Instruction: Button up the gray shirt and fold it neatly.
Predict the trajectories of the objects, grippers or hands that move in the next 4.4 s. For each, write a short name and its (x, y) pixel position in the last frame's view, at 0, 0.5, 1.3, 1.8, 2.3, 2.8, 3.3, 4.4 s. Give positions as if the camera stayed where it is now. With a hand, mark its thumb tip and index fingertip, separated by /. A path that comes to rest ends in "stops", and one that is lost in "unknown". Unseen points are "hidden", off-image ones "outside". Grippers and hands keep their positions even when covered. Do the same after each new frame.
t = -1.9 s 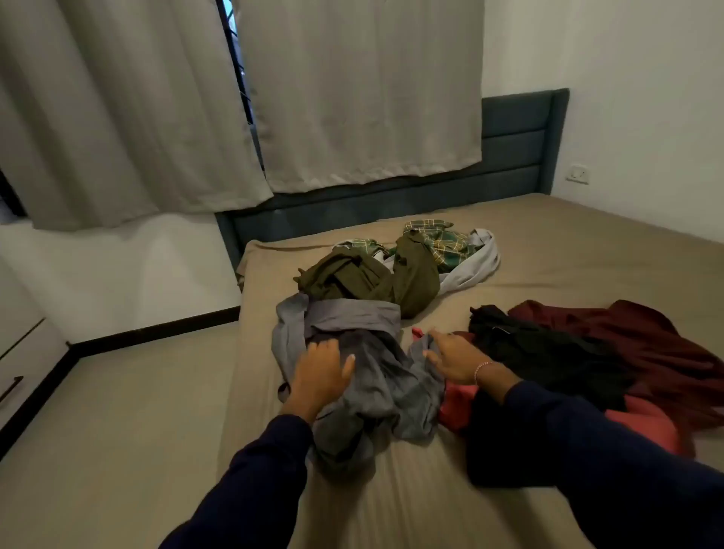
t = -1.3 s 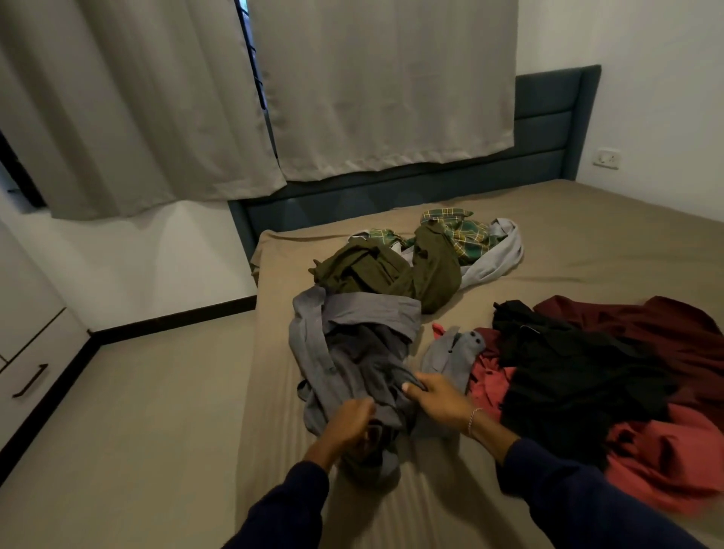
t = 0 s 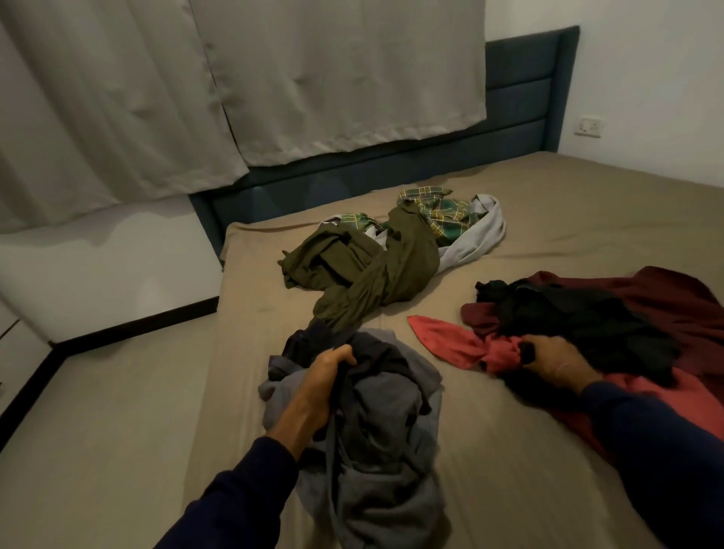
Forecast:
gray button-up shirt: (368, 430) (365, 401) (420, 383) (425, 332) (396, 358) (351, 325) (392, 476) (383, 450)
bunch of red, maroon and black clothes: (594, 345) (650, 243) (573, 247) (540, 248) (562, 267) stops
left hand: (356, 362)/(346, 368) (339, 315)/(333, 321) (426, 327)/(416, 330) (421, 309)/(407, 299) (380, 297)/(382, 293) (266, 197)/(288, 230) (282, 425)/(254, 439) (325, 331)/(331, 327)
right hand: (522, 360)/(523, 344) (676, 115)/(679, 85) unknown

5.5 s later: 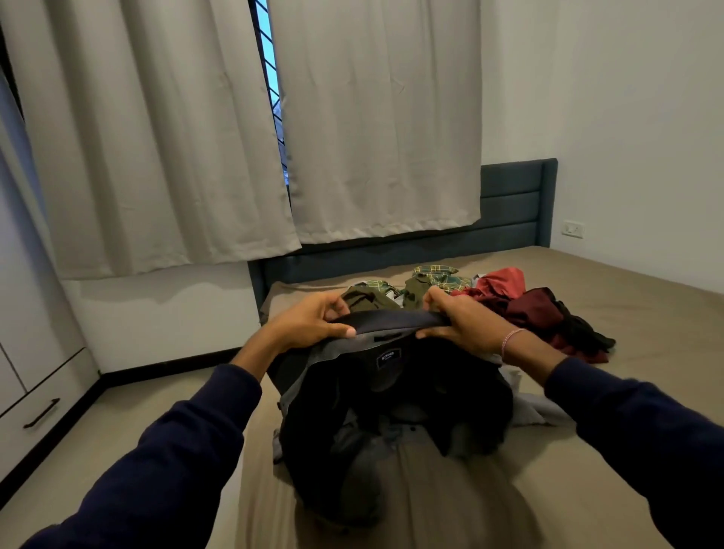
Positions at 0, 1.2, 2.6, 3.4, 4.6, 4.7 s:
gray button-up shirt: (385, 396) (392, 395) (413, 238) (423, 378) (428, 445) (429, 444)
left hand: (357, 332)/(351, 321) (322, 313)/(317, 317) outside (409, 268)/(386, 262) (423, 439)/(417, 445) (426, 423)/(430, 419)
right hand: (417, 336)/(429, 314) (457, 318)/(465, 314) outside (420, 270)/(425, 251) (440, 422)/(442, 421) (429, 421)/(428, 391)

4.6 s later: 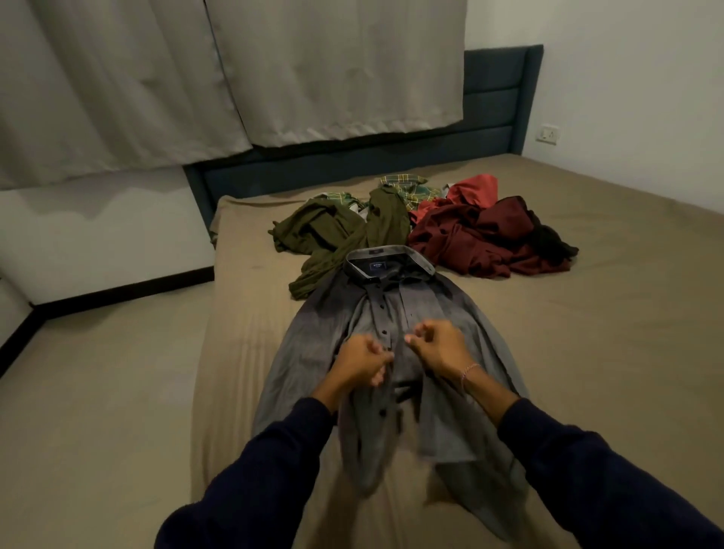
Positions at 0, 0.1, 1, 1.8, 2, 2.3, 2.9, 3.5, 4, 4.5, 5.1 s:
left hand: (389, 357)/(383, 362) (392, 340)/(396, 337) (407, 393)/(403, 414) (380, 417)/(375, 420) (384, 441)/(380, 436) (390, 422)/(385, 430) (397, 413)/(398, 416) (404, 414)/(402, 416) (395, 413)/(397, 413) (400, 415)/(404, 421) (400, 413)/(405, 424)
right hand: (407, 339)/(409, 338) (395, 339)/(395, 308) (460, 403)/(468, 398) (408, 412)/(415, 423) (414, 410)/(418, 417) (410, 426)/(409, 427) (407, 422)/(405, 419) (410, 422)/(406, 426) (404, 417)/(395, 418) (401, 424)/(409, 426) (401, 424)/(403, 423)

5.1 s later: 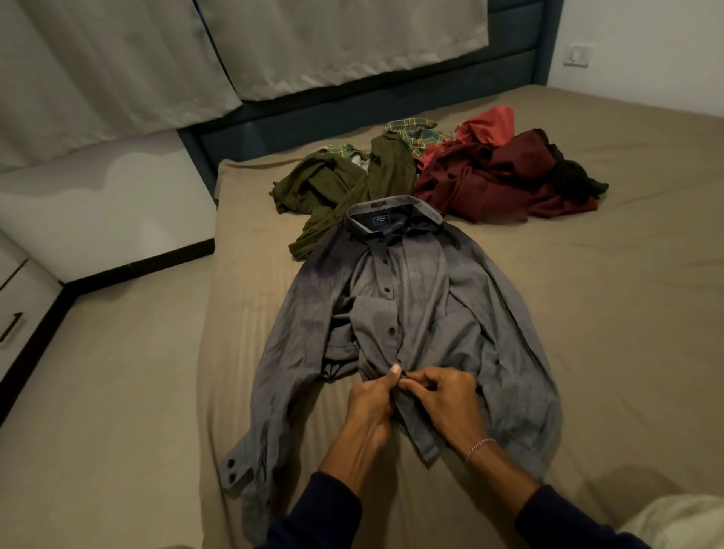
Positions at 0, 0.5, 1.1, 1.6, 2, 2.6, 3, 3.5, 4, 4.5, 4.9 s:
left hand: (402, 369)/(408, 379) (398, 366)/(409, 377) (401, 378)/(403, 381) (396, 332)/(394, 334) (395, 333)/(390, 340) (397, 328)/(400, 334) (397, 325)/(404, 333) (402, 330)/(408, 337) (403, 329)/(409, 338) (405, 335)/(410, 341) (408, 331)/(408, 346)
right hand: (403, 380)/(405, 379) (411, 370)/(406, 371) (411, 366)/(405, 379) (405, 324)/(410, 320) (406, 347)/(423, 343) (416, 331)/(415, 331) (416, 335)/(415, 323) (412, 335)/(412, 336) (412, 333)/(409, 334) (408, 346)/(408, 333) (406, 357)/(404, 332)

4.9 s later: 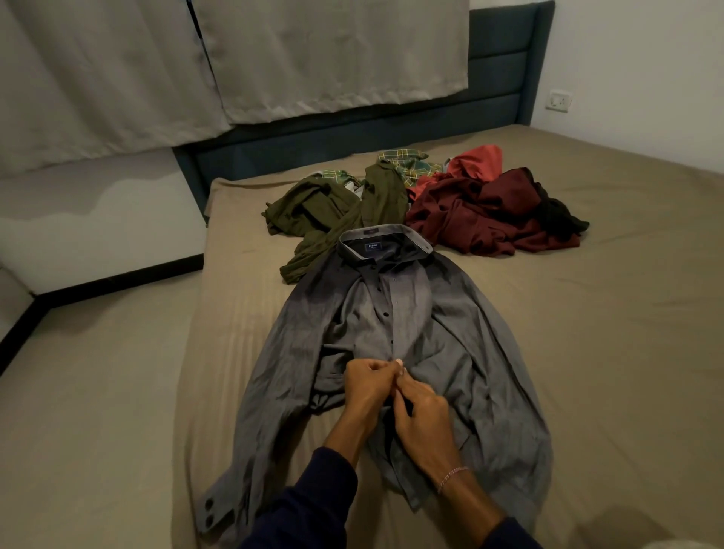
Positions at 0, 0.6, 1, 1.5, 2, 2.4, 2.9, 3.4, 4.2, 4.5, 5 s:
left hand: (399, 362)/(399, 378) (394, 361)/(398, 380) (395, 363)/(399, 382) (396, 356)/(394, 362) (397, 349)/(388, 353) (395, 342)/(397, 348) (395, 335)/(396, 340) (401, 327)/(395, 343) (380, 335)/(395, 344) (399, 339)/(398, 352) (391, 332)/(394, 338)
right hand: (397, 390)/(396, 364) (394, 394)/(393, 374) (408, 369)/(404, 371) (400, 353)/(413, 342) (412, 346)/(416, 359) (405, 342)/(409, 349) (406, 340)/(406, 332) (392, 362)/(385, 355) (391, 346)/(396, 347) (407, 343)/(402, 363) (410, 342)/(411, 345)

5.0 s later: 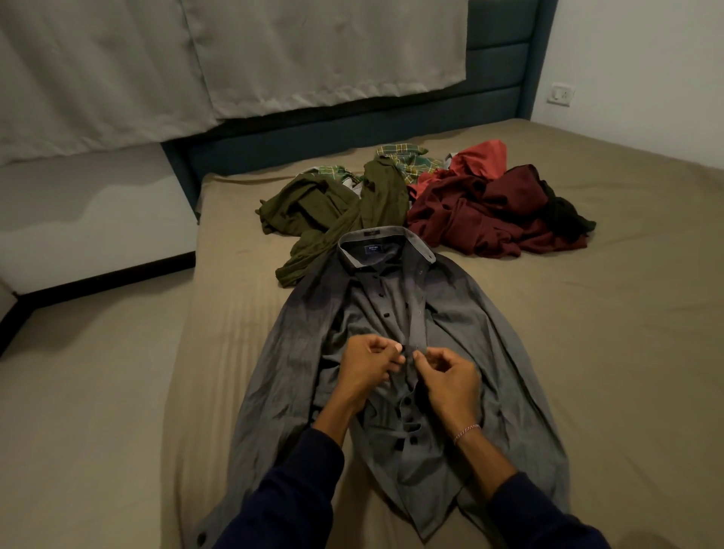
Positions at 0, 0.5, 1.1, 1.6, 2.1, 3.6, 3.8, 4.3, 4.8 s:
left hand: (396, 343)/(400, 351) (403, 341)/(404, 350) (401, 342)/(404, 357) (400, 347)/(404, 357) (403, 346)/(403, 363) (408, 366)/(405, 372) (397, 346)/(394, 359) (391, 337)/(383, 350) (395, 345)/(395, 342)
right hand: (417, 355)/(417, 358) (412, 352)/(413, 345) (405, 367)/(406, 355) (401, 378)/(402, 363) (414, 364)/(417, 359) (397, 331)/(412, 354) (396, 339)/(410, 349) (399, 325)/(401, 325) (405, 332)/(412, 338)

